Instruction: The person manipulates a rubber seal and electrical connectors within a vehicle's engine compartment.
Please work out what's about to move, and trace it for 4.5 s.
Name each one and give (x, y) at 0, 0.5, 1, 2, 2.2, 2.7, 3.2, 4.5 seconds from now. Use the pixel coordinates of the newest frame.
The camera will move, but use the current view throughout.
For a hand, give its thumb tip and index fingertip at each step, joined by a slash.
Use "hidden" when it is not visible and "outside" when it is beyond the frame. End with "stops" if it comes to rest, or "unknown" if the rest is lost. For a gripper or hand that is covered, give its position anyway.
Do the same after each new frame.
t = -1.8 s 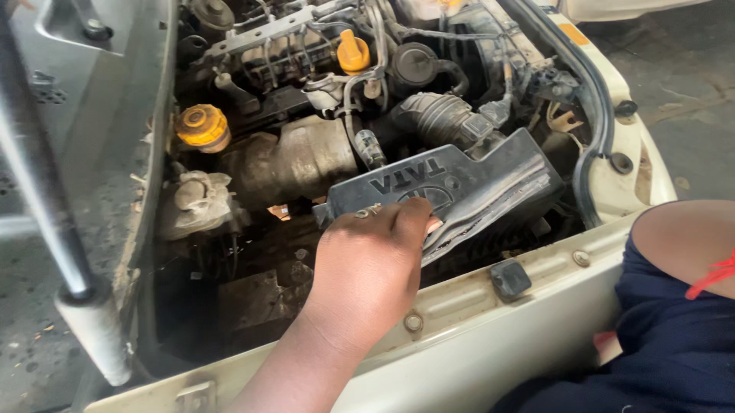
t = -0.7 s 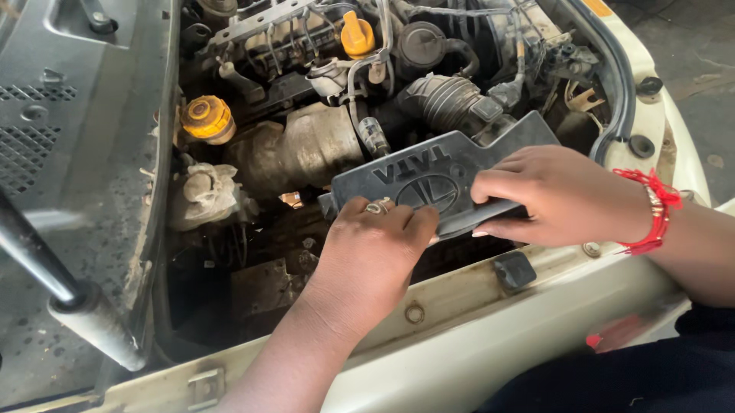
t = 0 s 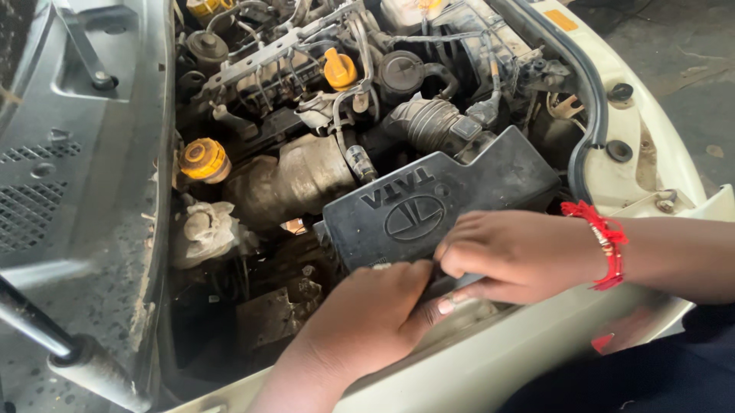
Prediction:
grey-black rubber seal strip: (438, 287) (429, 299) (415, 302) (402, 300) (400, 304) (401, 303) (397, 308) (388, 298)
left hand: (445, 306)/(422, 289) (413, 308)/(430, 267) (412, 343)/(413, 280) (383, 320)/(353, 322) (391, 325)/(363, 317) (389, 322)/(363, 312) (396, 313)/(366, 318) (378, 288)/(352, 304)
right hand: (462, 305)/(459, 276) (476, 313)/(459, 283) (470, 315)/(451, 280) (445, 289)/(437, 282) (449, 294)/(444, 287) (448, 295)/(468, 281) (454, 293)/(435, 287) (435, 272)/(448, 272)

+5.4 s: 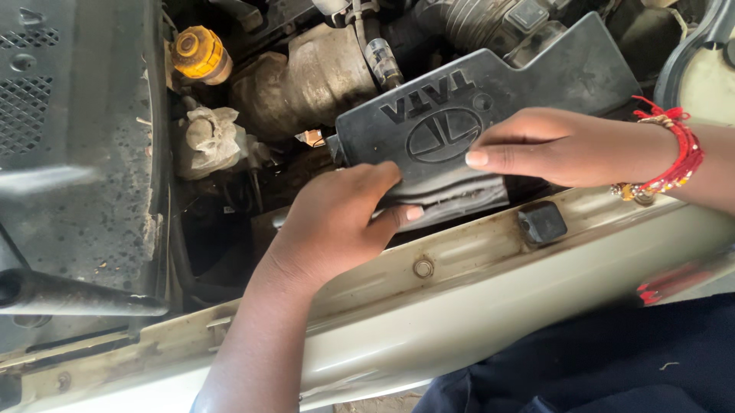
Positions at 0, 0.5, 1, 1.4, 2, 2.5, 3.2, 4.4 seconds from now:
grey-black rubber seal strip: (411, 197) (423, 165) (432, 180) (428, 177) (426, 178) (431, 144) (441, 136) (448, 141)
left hand: (421, 212)/(390, 193) (435, 185)/(398, 179) (445, 199)/(414, 193) (443, 198)/(408, 182) (447, 201)/(401, 168) (381, 166)/(375, 158) (380, 195)/(365, 154) (403, 200)/(391, 156)
right hand: (477, 159)/(473, 168) (506, 170)/(474, 156) (514, 192)/(473, 174) (508, 199)/(479, 166) (497, 198)/(464, 132) (522, 74)/(516, 76) (555, 43)/(510, 93) (513, 107)/(478, 96)

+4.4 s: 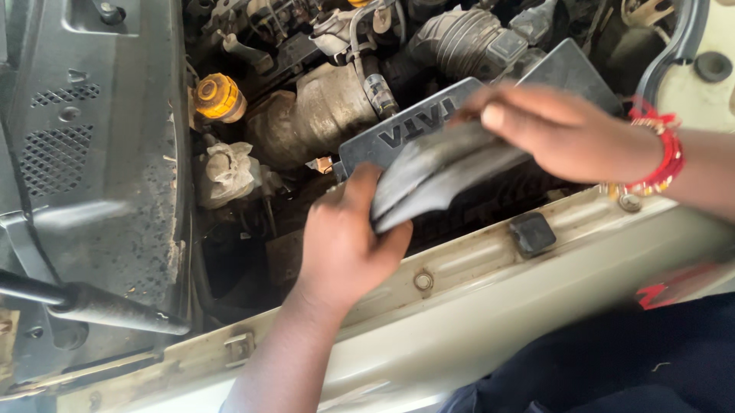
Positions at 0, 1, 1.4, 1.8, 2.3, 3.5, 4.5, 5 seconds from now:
grey-black rubber seal strip: (434, 164) (422, 183) (422, 159) (424, 167) (432, 188) (476, 114) (418, 169) (406, 182)
left hand: (397, 220)/(382, 181) (377, 216)/(387, 184) (377, 203)/(372, 174) (381, 204)/(374, 193) (371, 215)/(378, 215) (405, 196)/(400, 177) (413, 200)/(381, 142) (386, 184)/(370, 167)
right hand: (490, 130)/(459, 121) (485, 177)/(440, 160) (488, 146)/(462, 127) (492, 157)/(470, 137) (512, 177)/(490, 162) (479, 162)/(453, 134) (478, 153)/(459, 127) (489, 207)/(507, 188)

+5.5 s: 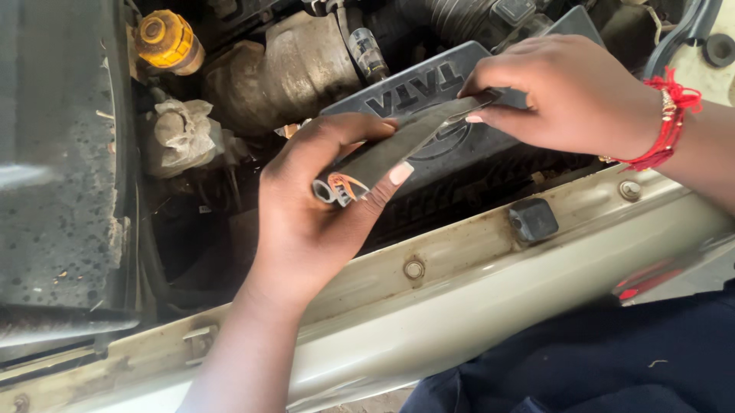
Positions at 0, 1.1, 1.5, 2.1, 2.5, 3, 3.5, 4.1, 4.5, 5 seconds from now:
grey-black rubber seal strip: (411, 138) (464, 60) (409, 99) (462, 120) (455, 134) (432, 160) (434, 201) (463, 286) (438, 200) (449, 199)
left hand: (398, 172)/(377, 140) (390, 172)/(336, 108) (383, 170)/(340, 120) (397, 177)/(361, 116) (397, 171)/(378, 133) (360, 166)/(369, 133) (391, 193)/(367, 179) (461, 245)/(425, 253) (392, 199)/(384, 176) (409, 223)/(406, 215)
right hand: (473, 126)/(477, 99) (466, 149)/(467, 135) (484, 150)/(475, 129) (574, 93)/(546, 84) (560, 106)/(526, 84) (509, 155)/(491, 129) (500, 221)/(507, 166) (499, 255)/(499, 206) (508, 181)/(502, 128) (518, 169)/(540, 121)

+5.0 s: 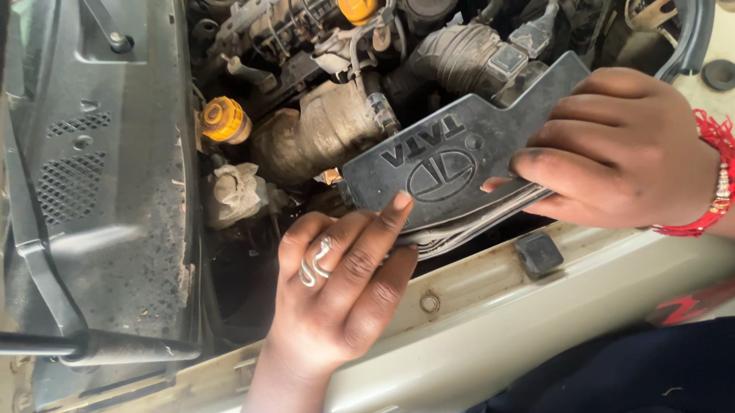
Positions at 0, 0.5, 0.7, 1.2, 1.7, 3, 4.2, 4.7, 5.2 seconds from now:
grey-black rubber seal strip: (446, 233) (447, 230) (444, 221) (437, 219) (432, 217) (431, 223) (440, 219) (432, 245) (452, 269)
left hand: (406, 259)/(401, 253) (401, 257)/(421, 252) (402, 262)/(427, 233) (391, 264)/(431, 227) (380, 256)/(430, 221) (413, 254)/(388, 223) (387, 221)/(380, 220) (402, 231)/(373, 238) (422, 254)/(405, 264)
right hand: (515, 198)/(528, 155) (509, 201)/(512, 164) (500, 204)/(505, 163) (500, 213)/(498, 177) (496, 206)/(498, 180) (482, 245)/(464, 179) (490, 218)/(455, 156) (499, 239)/(478, 192) (522, 245)/(499, 225)

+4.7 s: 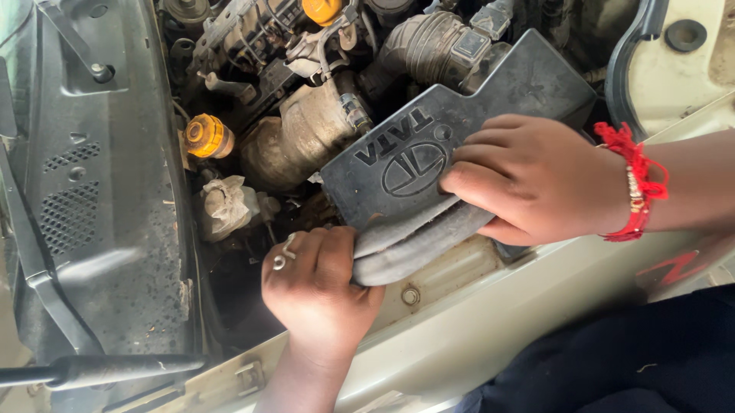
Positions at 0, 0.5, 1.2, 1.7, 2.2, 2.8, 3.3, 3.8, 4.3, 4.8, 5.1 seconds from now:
grey-black rubber seal strip: (411, 242) (436, 263) (421, 250) (418, 231) (437, 221) (442, 253) (428, 257) (412, 243) (402, 208) (393, 189) (377, 178)
left hand: (380, 232)/(351, 243) (402, 252)/(385, 265) (378, 278)/(369, 254) (386, 268)/(369, 256) (384, 244)/(393, 208) (406, 289)/(395, 258) (416, 289)/(392, 246) (395, 264)/(377, 210) (405, 256)/(413, 212) (407, 251)/(402, 219) (390, 232)/(377, 212)
right hand: (482, 228)/(452, 184) (507, 231)/(481, 213) (498, 238)/(461, 192) (469, 182)/(430, 166) (486, 219)/(479, 185) (499, 254)/(497, 213) (482, 270)/(494, 219) (458, 266)/(476, 246) (434, 221)/(427, 244) (442, 205)/(431, 220) (444, 210)/(454, 208)

